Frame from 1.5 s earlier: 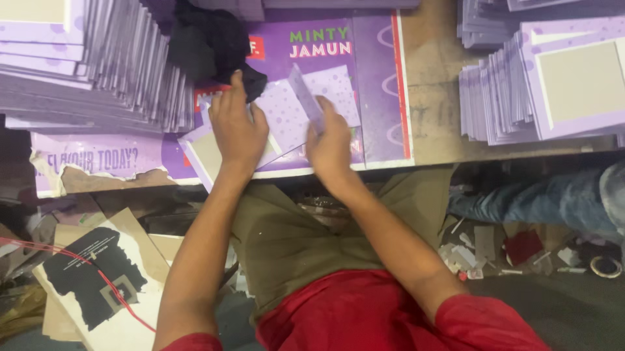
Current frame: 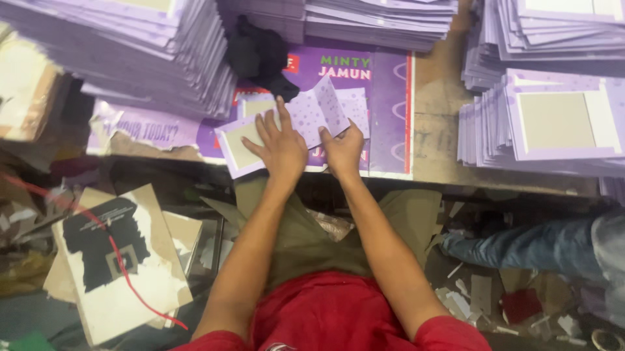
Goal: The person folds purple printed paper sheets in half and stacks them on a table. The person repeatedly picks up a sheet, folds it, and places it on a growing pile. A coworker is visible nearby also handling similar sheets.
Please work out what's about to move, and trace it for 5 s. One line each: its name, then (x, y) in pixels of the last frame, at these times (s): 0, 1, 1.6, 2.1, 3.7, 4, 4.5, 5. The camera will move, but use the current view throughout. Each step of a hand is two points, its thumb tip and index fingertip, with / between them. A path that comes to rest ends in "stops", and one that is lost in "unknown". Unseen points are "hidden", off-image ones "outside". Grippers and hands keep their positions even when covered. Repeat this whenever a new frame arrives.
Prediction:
purple dotted sheet with grey panel: (283, 132) (264, 136) (288, 130) (419, 33) outside outside outside hidden
purple dotted sheet with grey panel: (269, 105) (269, 105) (269, 105) (269, 105) (269, 105) (269, 105) (320, 135) (319, 134)
left hand: (298, 137)/(276, 101) (285, 135)/(267, 114) (307, 162)/(290, 108) (352, 53)/(377, 26) unknown
right hand: (322, 131)/(328, 123) (297, 148)/(306, 127) (332, 132)/(332, 124) (356, 168)/(369, 136) (349, 180)/(362, 165) (352, 172)/(366, 160) (362, 144)/(390, 124) (357, 144)/(386, 119)

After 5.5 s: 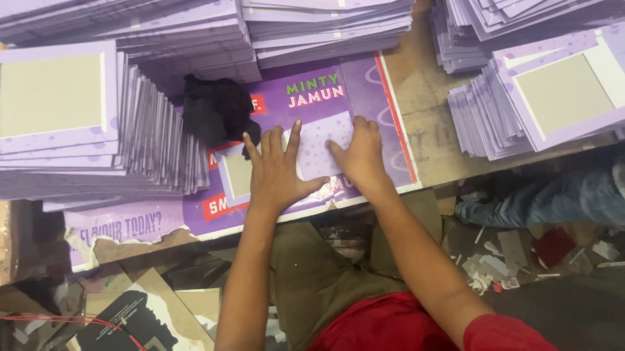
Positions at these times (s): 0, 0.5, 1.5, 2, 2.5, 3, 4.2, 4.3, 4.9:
purple dotted sheet with grey panel: (293, 158) (302, 153) (294, 150) (298, 156) (300, 157) (300, 157) (295, 162) (290, 168) (267, 171)
left hand: (330, 182)/(296, 119) (328, 184)/(300, 122) (329, 183)/(303, 126) (327, 182)/(316, 142) (327, 182)/(316, 142) (327, 183)/(315, 144) (328, 186)/(315, 146) (331, 184)/(319, 145) (335, 185)/(324, 146)
right hand: (329, 142)/(353, 118) (335, 109)/(345, 105) (328, 129)/(338, 122) (327, 124)/(342, 112) (340, 166)/(352, 143) (322, 131)/(338, 107) (318, 126)/(335, 110) (320, 127)/(338, 111) (326, 139)/(347, 115)

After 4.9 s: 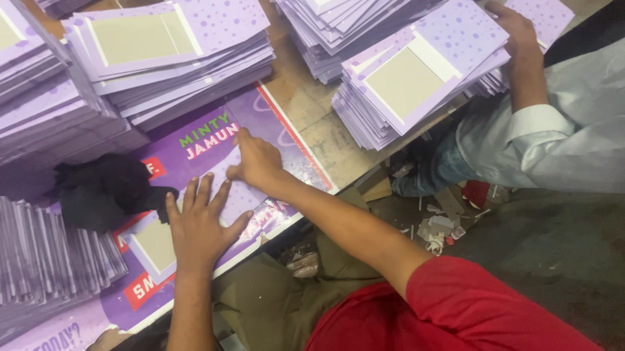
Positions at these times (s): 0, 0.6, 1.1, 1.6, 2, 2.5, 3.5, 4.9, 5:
purple dotted sheet with grey panel: (200, 216) (196, 212) (194, 215) (173, 218) (194, 214) (191, 209) (190, 212) (260, 64) (252, 56)
left hand: (250, 214)/(226, 182) (225, 203)/(200, 179) (199, 200)/(184, 182) (200, 205)/(163, 184) (183, 189)/(133, 170) (221, 214)/(176, 190) (222, 222)/(197, 203) (191, 207)/(161, 204) (190, 207)/(161, 203)
right hand: (229, 173)/(241, 143) (248, 198)/(254, 176) (250, 193)/(247, 177) (213, 229)/(201, 209) (235, 199)/(236, 184) (239, 191)/(241, 179) (239, 195)/(238, 181) (308, 89)/(298, 80) (306, 68)/(296, 58)

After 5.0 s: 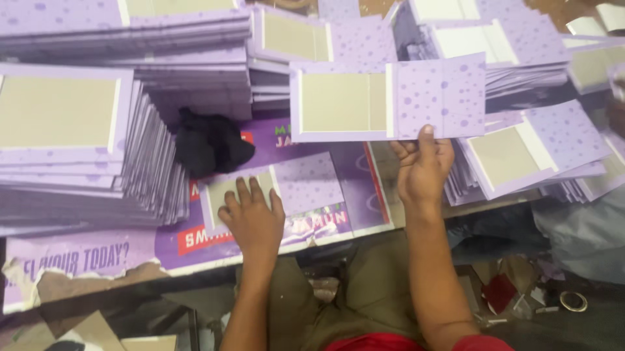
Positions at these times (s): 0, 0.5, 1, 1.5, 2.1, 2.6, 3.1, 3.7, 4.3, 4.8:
purple dotted sheet with grey panel: (389, 99) (367, 53) (302, 196) (301, 195) (290, 188) (291, 187) (286, 181) (258, 183) (260, 189) (331, 128)
black cloth: (212, 144) (212, 144) (212, 144) (210, 134) (268, 196) (269, 197) (242, 189) (236, 221) (248, 255) (292, 277)
left hand: (272, 191)/(250, 178) (268, 193)/(246, 180) (247, 207)/(238, 208) (237, 151)/(216, 139) (323, 211)/(321, 189) (327, 206)/(321, 186) (241, 186)/(231, 171) (287, 185)/(279, 171) (304, 262)/(300, 246) (301, 275)/(301, 267)
right hand: (429, 125)/(422, 115) (403, 84)/(395, 74) (326, 224)/(326, 214) (338, 226)/(325, 227) (338, 222)/(322, 241) (337, 206)/(324, 212) (340, 211)/(327, 202) (313, 214)/(316, 185) (317, 204)/(322, 189) (408, 133)/(411, 134)

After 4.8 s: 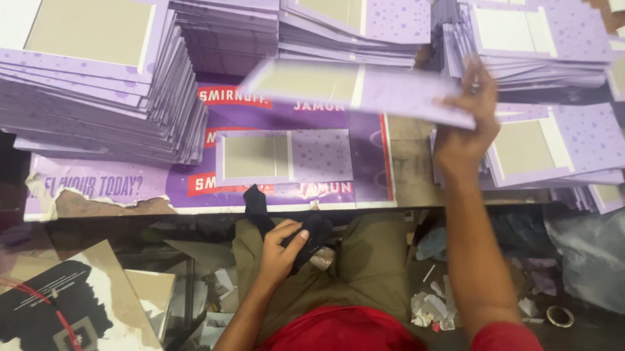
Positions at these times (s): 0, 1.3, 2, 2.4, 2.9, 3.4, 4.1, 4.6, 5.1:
purple dotted sheet with grey panel: (359, 90) (362, 6) hidden hidden hidden hidden (356, 24) stops
purple dotted sheet with grey panel: (284, 157) (284, 157) (281, 166) (287, 166) (275, 168) (277, 180) (281, 133) (289, 140) (354, 170)
black cloth: (298, 234) (301, 237) (284, 192) (290, 188) (318, 164) (321, 182) (338, 162) (245, 131) (245, 145)
left hand: (307, 235)/(308, 228) (323, 242)/(320, 230) (297, 197)/(271, 181) (303, 193)/(275, 180) (322, 154)/(312, 144) (332, 188)/(327, 177) (342, 155)/(340, 145) (249, 96)/(240, 95) (244, 105)/(241, 91)
right hand: (435, 104)/(438, 104) (409, 35)/(426, 13) (304, 175)/(319, 141) (335, 161)/(342, 140) (338, 166)/(342, 158) (334, 170)/(336, 158) (334, 192)/(331, 190) (331, 192)/(327, 185) (434, 140)/(446, 135)

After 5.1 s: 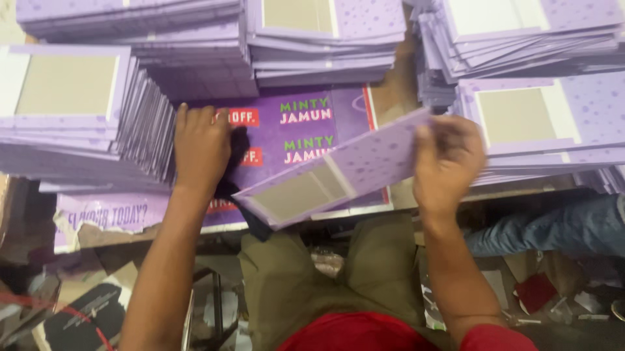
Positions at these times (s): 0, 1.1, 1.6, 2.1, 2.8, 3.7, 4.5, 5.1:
purple dotted sheet with grey panel: (334, 175) (289, 179) (289, 178) (289, 179) (293, 170) (355, 35) (339, 19) (339, 19)
left hand: (225, 124)/(221, 111) (314, 175)/(312, 156) (300, 171)/(292, 156) (293, 160)/(291, 151) (318, 208)/(305, 176) (308, 62)/(316, 68) (302, 87)/(285, 95) (284, 72)/(293, 88)
right hand: (415, 136)/(427, 130) (333, 188)/(354, 158) (328, 169)/(336, 150) (320, 190)/(318, 189) (323, 184)/(323, 189) (388, 53)/(385, 63) (380, 62)/(397, 53) (387, 59)/(387, 66)

